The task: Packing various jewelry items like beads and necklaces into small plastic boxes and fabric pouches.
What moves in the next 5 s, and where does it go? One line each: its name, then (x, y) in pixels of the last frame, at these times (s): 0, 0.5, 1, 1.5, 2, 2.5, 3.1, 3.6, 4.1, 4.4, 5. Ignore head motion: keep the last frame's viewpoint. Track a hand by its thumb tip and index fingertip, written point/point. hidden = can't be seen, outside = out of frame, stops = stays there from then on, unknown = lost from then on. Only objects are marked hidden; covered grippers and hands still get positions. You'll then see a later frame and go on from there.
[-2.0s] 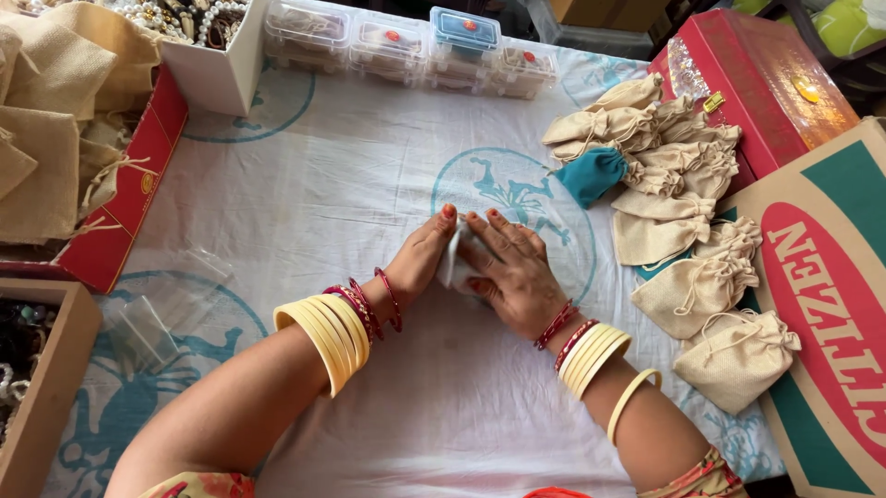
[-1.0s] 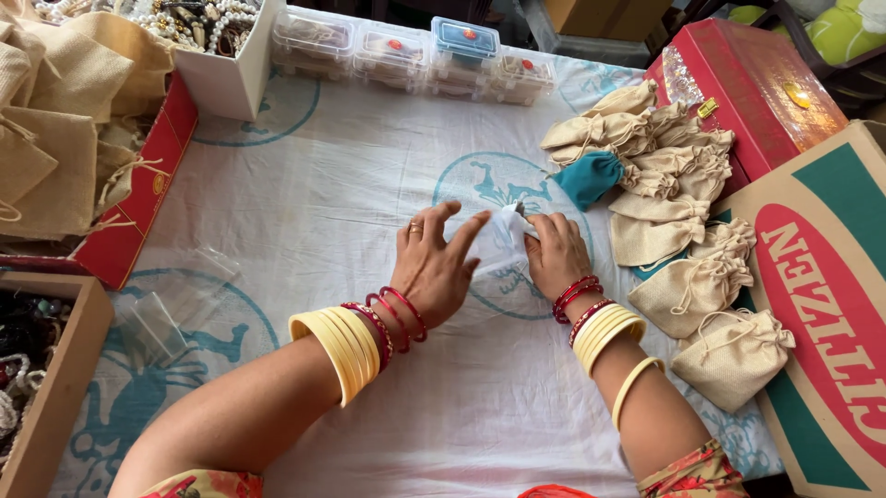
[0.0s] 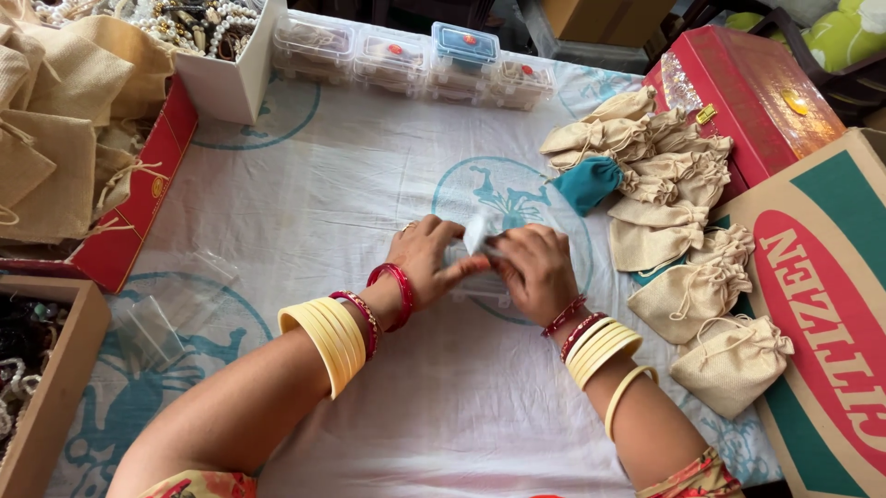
white wiping cloth: (483, 235) (469, 262) (490, 240) (477, 279) (497, 246) (492, 285) (475, 255) (508, 291) (475, 251) (477, 284) (505, 243)
left hand: (484, 265)/(461, 233) (469, 311)/(464, 210) (472, 312)/(478, 214) (478, 319)/(474, 205) (475, 320)/(474, 207) (471, 318)/(479, 212) (473, 316)/(475, 213) (471, 314)/(480, 215) (474, 317)/(476, 215) (467, 316)/(479, 216) (474, 315)/(481, 227)
right hand: (491, 265)/(496, 247) (486, 275)/(471, 255) (513, 257)/(504, 244) (498, 307)/(489, 295) (498, 263)/(493, 256) (510, 300)/(504, 299) (483, 283)/(474, 261) (535, 304)/(522, 303) (486, 274)/(473, 260) (506, 304)/(485, 303) (517, 258)/(504, 246)

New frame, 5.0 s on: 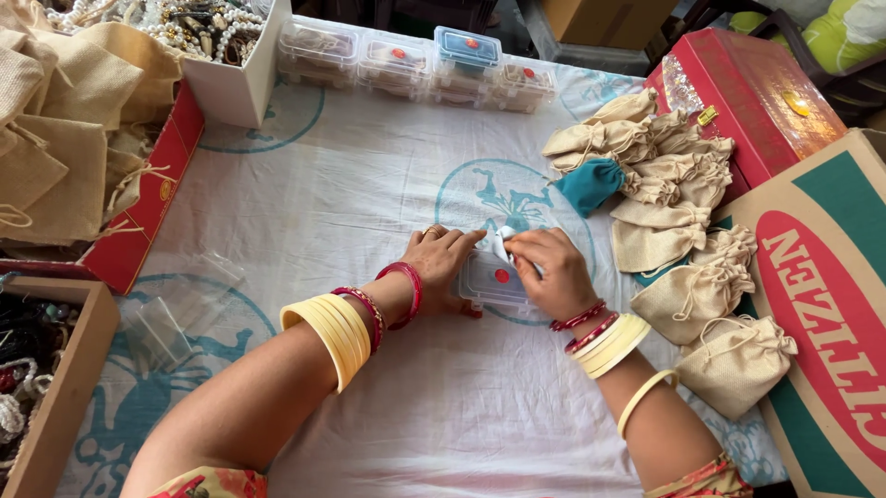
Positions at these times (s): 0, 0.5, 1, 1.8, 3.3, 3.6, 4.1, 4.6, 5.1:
white wiping cloth: (507, 245) (475, 285) (502, 250) (497, 284) (465, 279) (488, 291) (475, 270) (507, 246) (471, 282)
right hand: (519, 260)/(506, 248) (498, 306)/(484, 302) (511, 263)/(504, 258) (515, 297)/(508, 299) (482, 304)/(469, 286) (511, 299)/(505, 300) (484, 297)/(472, 276) (523, 264)/(516, 259) (478, 314)/(472, 299)

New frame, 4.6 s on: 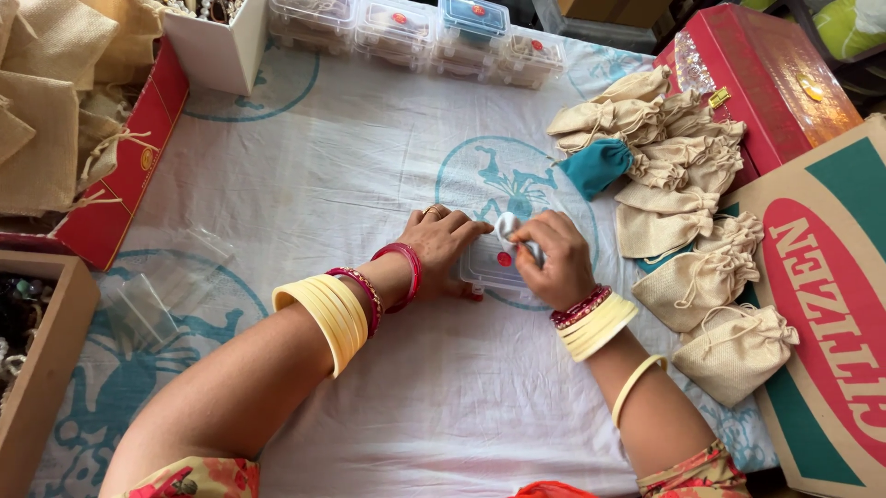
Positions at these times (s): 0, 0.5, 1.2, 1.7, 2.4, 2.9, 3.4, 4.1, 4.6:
white wiping cloth: (511, 232) (473, 269) (489, 258) (509, 278) (477, 265) (469, 251) (504, 240) (506, 233) (507, 227)
left hand: (474, 300)/(490, 225) (468, 298)/(488, 227) (476, 304)/(485, 227) (477, 304)/(490, 227) (471, 298)/(479, 194) (470, 288)/(473, 190) (473, 299)/(478, 186) (469, 287)/(482, 215) (476, 292)/(480, 217)
right hand: (526, 252)/(520, 247) (480, 302)/(473, 287) (489, 274)/(493, 260) (504, 289)/(520, 288) (483, 298)/(471, 276) (470, 278)/(461, 256) (501, 259)/(501, 230) (478, 280)/(456, 261) (507, 240)/(504, 221)

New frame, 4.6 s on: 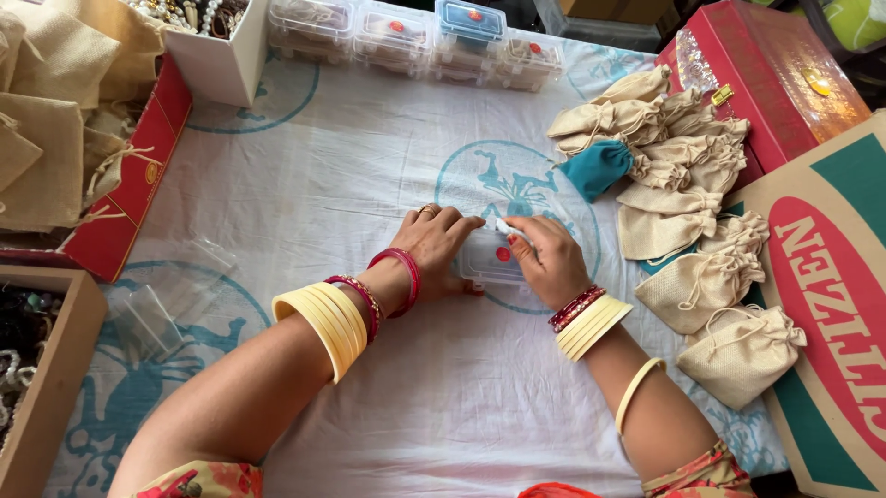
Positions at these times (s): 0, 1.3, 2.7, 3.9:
clear plastic box with red dot: (494, 259) (494, 263) (483, 247) (478, 270)
white wiping cloth: (508, 228) (514, 228) (527, 231) hidden
left hand: (478, 294)/(481, 218) (481, 321)/(496, 255) (478, 295)/(487, 207) (476, 273)/(516, 221)
right hand: (508, 241)/(504, 222) (515, 237)/(510, 204) (543, 225)/(533, 217) (468, 339)/(454, 335)

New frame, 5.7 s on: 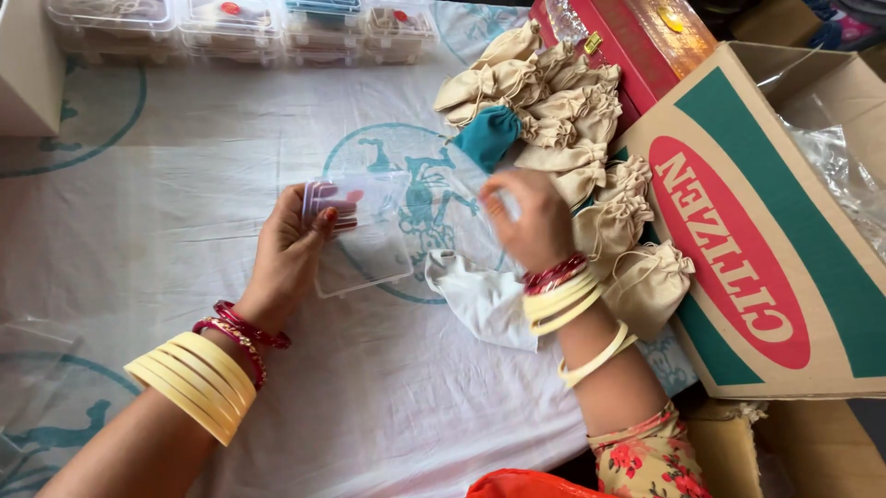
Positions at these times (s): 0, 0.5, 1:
teal drawstring pouch: (486, 136) (494, 135) (454, 119)
left hand: (331, 209)/(335, 189) (332, 200)/(264, 161) (301, 192)/(284, 165)
right hand: (480, 193)/(488, 192) (499, 189)/(499, 152) (486, 187)/(476, 147)

